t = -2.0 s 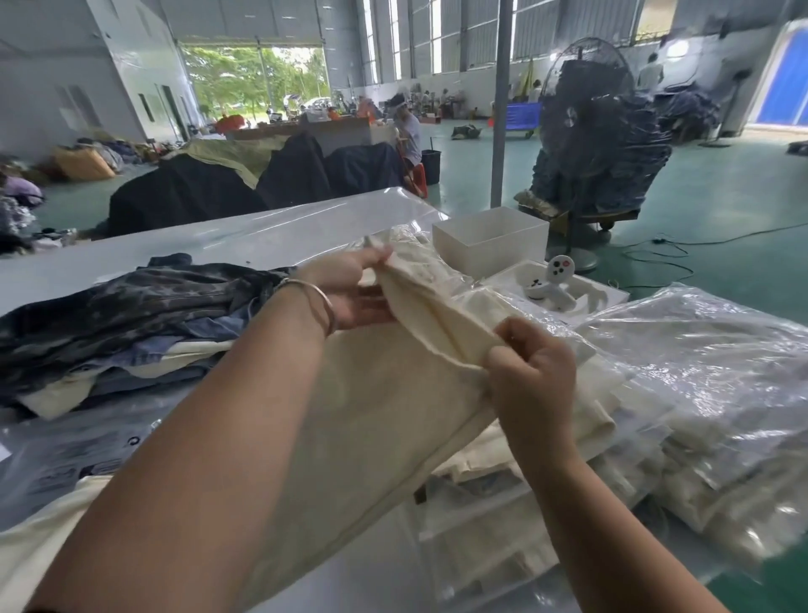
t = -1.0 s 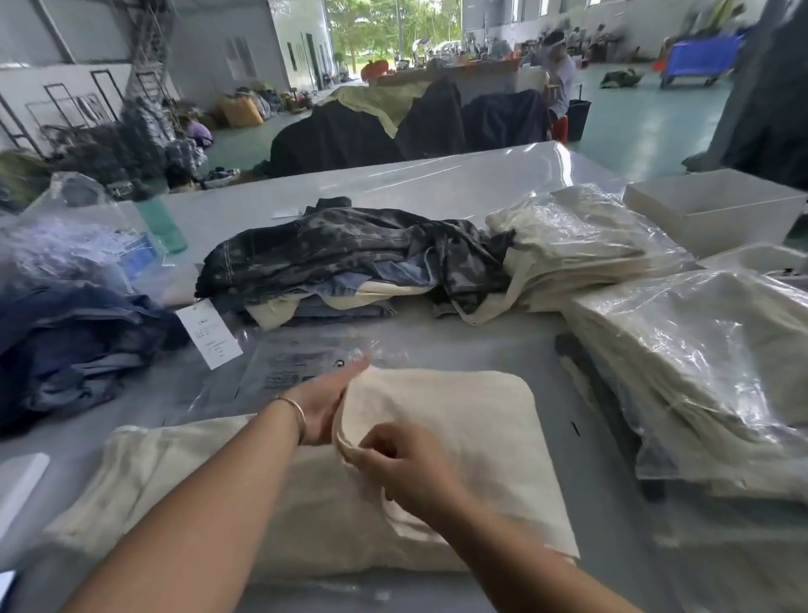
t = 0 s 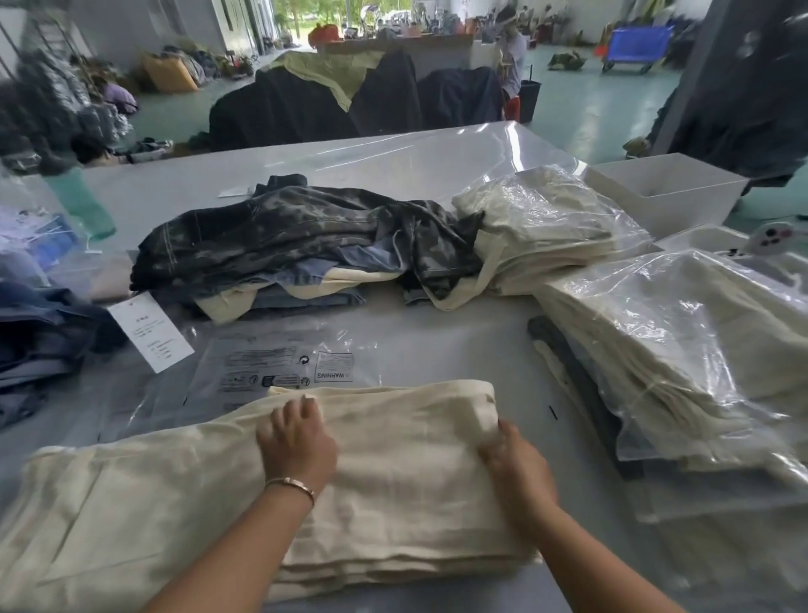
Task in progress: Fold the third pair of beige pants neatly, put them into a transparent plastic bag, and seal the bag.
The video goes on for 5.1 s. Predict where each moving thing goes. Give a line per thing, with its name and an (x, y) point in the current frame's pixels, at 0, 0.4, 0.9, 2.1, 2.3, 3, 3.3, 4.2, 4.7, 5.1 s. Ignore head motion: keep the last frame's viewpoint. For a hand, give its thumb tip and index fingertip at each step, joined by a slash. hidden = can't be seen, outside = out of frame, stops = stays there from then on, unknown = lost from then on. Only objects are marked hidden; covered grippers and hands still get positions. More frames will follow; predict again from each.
beige pants: (335, 493) (328, 453) (333, 462) (362, 464) (344, 466) (353, 492) (423, 451) (438, 455) (422, 454) (426, 459)
left hand: (320, 433)/(313, 410) (499, 388)/(484, 382) (486, 362)/(467, 345) (81, 582)/(78, 568) (83, 560)/(82, 565) (268, 387)/(256, 368) (408, 464)/(406, 462) (346, 462)/(332, 462) (272, 578)/(278, 538) (297, 569)/(288, 543)
right hand: (485, 444)/(486, 426) (483, 460)/(490, 412) (490, 438)/(495, 425) (322, 525)/(305, 492) (312, 523)/(310, 476) (408, 383)/(375, 410) (489, 441)/(484, 433) (445, 460)/(449, 429) (415, 423)/(405, 356) (420, 413)/(417, 389)

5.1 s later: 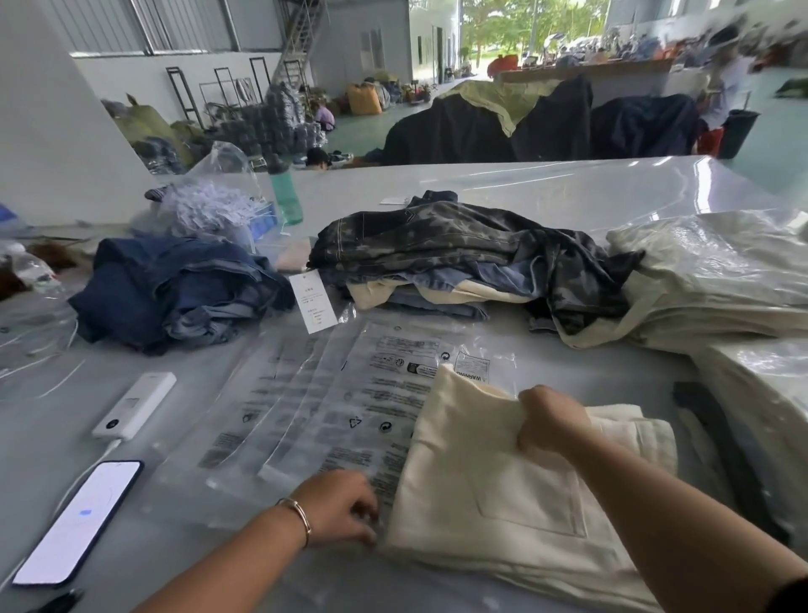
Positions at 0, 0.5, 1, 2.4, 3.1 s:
beige pants: (518, 487) (519, 505) (534, 491) (579, 472) (451, 486)
transparent plastic bag: (391, 411) (386, 421) (375, 420) (387, 403) (394, 396)
left hand: (378, 533)/(375, 507) (371, 513)/(374, 507) (370, 519)/(360, 512) (371, 429)/(365, 446) (378, 385)/(380, 388)
right hand: (522, 439)/(524, 415) (505, 578)/(498, 448) (530, 454)/(536, 444) (558, 478)/(557, 473) (428, 503)/(444, 466)

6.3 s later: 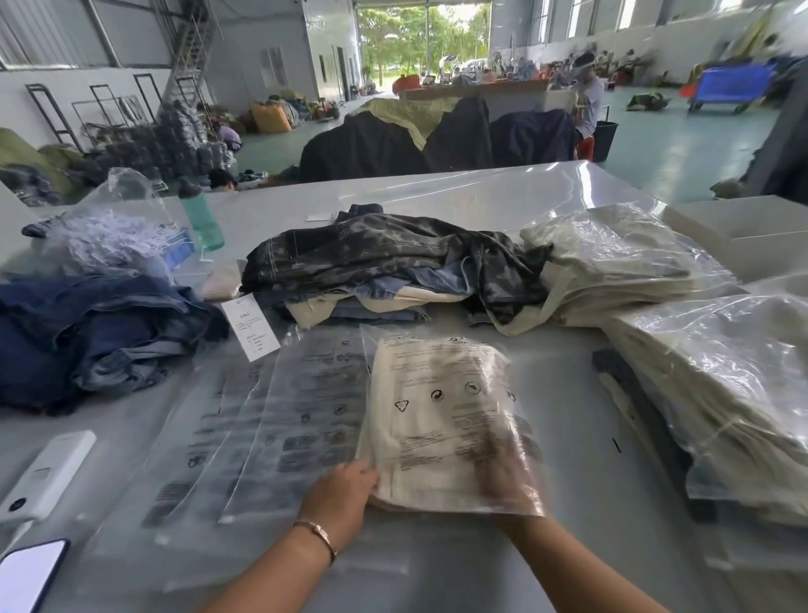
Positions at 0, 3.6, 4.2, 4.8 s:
beige pants: (442, 423) (445, 423) (451, 456) (459, 458)
transparent plastic bag: (444, 423) (455, 430) (455, 457) (454, 461)
left hand: (354, 491)/(378, 475) (421, 440)/(416, 410) (338, 490)/(363, 455) (320, 501)/(319, 521)
right hand: (472, 445)/(482, 413) (459, 482)/(473, 447) (542, 583)/(526, 583) (547, 570)/(580, 602)

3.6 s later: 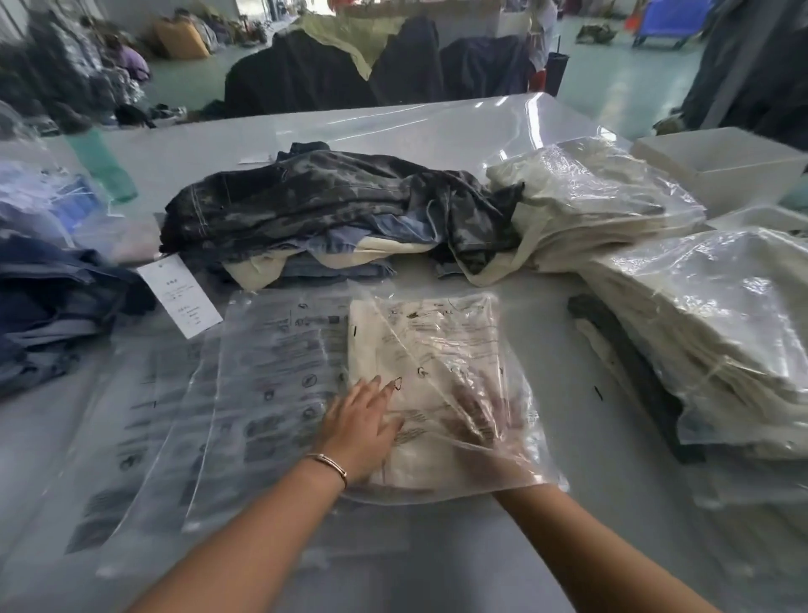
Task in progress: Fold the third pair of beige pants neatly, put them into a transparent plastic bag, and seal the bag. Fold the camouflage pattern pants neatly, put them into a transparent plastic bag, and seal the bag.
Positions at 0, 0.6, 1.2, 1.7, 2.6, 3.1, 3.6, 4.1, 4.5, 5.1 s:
beige pants: (427, 392) (439, 430) (444, 427) (447, 419) (447, 411) (447, 413) (438, 408) (666, 242) (722, 302) (655, 279)
transparent plastic bag: (439, 398) (444, 431) (439, 432) (449, 425) (446, 421) (450, 419) (441, 409) (680, 237) (729, 307) (658, 280)
left hand: (400, 411)/(392, 377) (311, 477)/(336, 434) (291, 495)/(293, 518) (317, 529)/(311, 525) (505, 522)/(511, 547) (308, 534)/(307, 557) (412, 428)/(413, 440) (700, 273)/(720, 261) (658, 385)/(668, 387) (300, 444)/(314, 440)
right hand: (444, 450)/(456, 410) (544, 552)/(529, 556) (545, 534)/(580, 562) (587, 533)/(591, 562) (600, 512)/(615, 543) (608, 495)/(617, 520) (516, 438)/(521, 427) outside (786, 331)/(761, 318) (421, 403)/(403, 382)

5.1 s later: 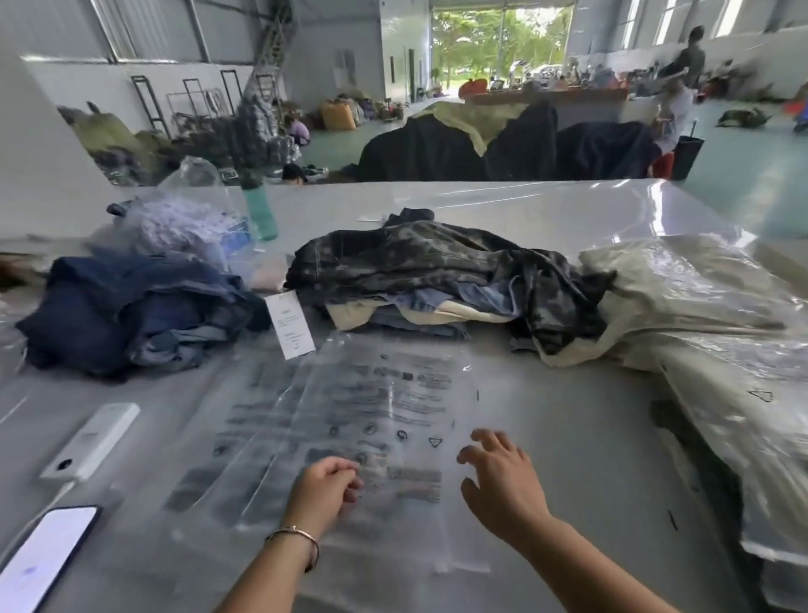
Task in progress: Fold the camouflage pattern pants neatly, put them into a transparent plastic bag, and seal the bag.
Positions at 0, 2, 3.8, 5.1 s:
camouflage pattern pants: (448, 265) (444, 186) (437, 488) (394, 437)
left hand: (350, 476)/(362, 476) outside (296, 535)/(316, 500) (235, 414)/(227, 424)
right hand: (466, 471)/(453, 445) (636, 217)/(645, 210) (485, 368)/(476, 340) (428, 301)/(440, 301)

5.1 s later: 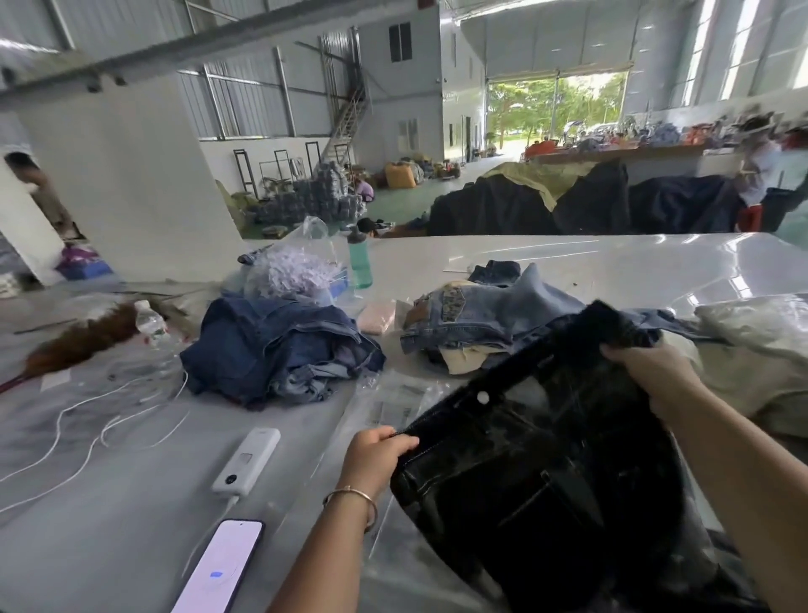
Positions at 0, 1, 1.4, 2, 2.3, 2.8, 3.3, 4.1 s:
camouflage pattern pants: (555, 480) (580, 558) (562, 551) (563, 522) (543, 518) (549, 550) (523, 530) (518, 554)
left hand: (418, 442)/(412, 451) (455, 381)/(485, 412) (471, 455)/(468, 449) (437, 476)/(421, 461) (503, 422)/(480, 390) (374, 431)/(366, 437) (320, 432)/(315, 451) (539, 594)/(540, 567)
right hand: (596, 349)/(603, 349) (499, 439)/(471, 407) (541, 417)/(536, 380) (538, 392)/(541, 382) (487, 370)/(494, 347) outside/(649, 513) (738, 550)/(720, 525) outside

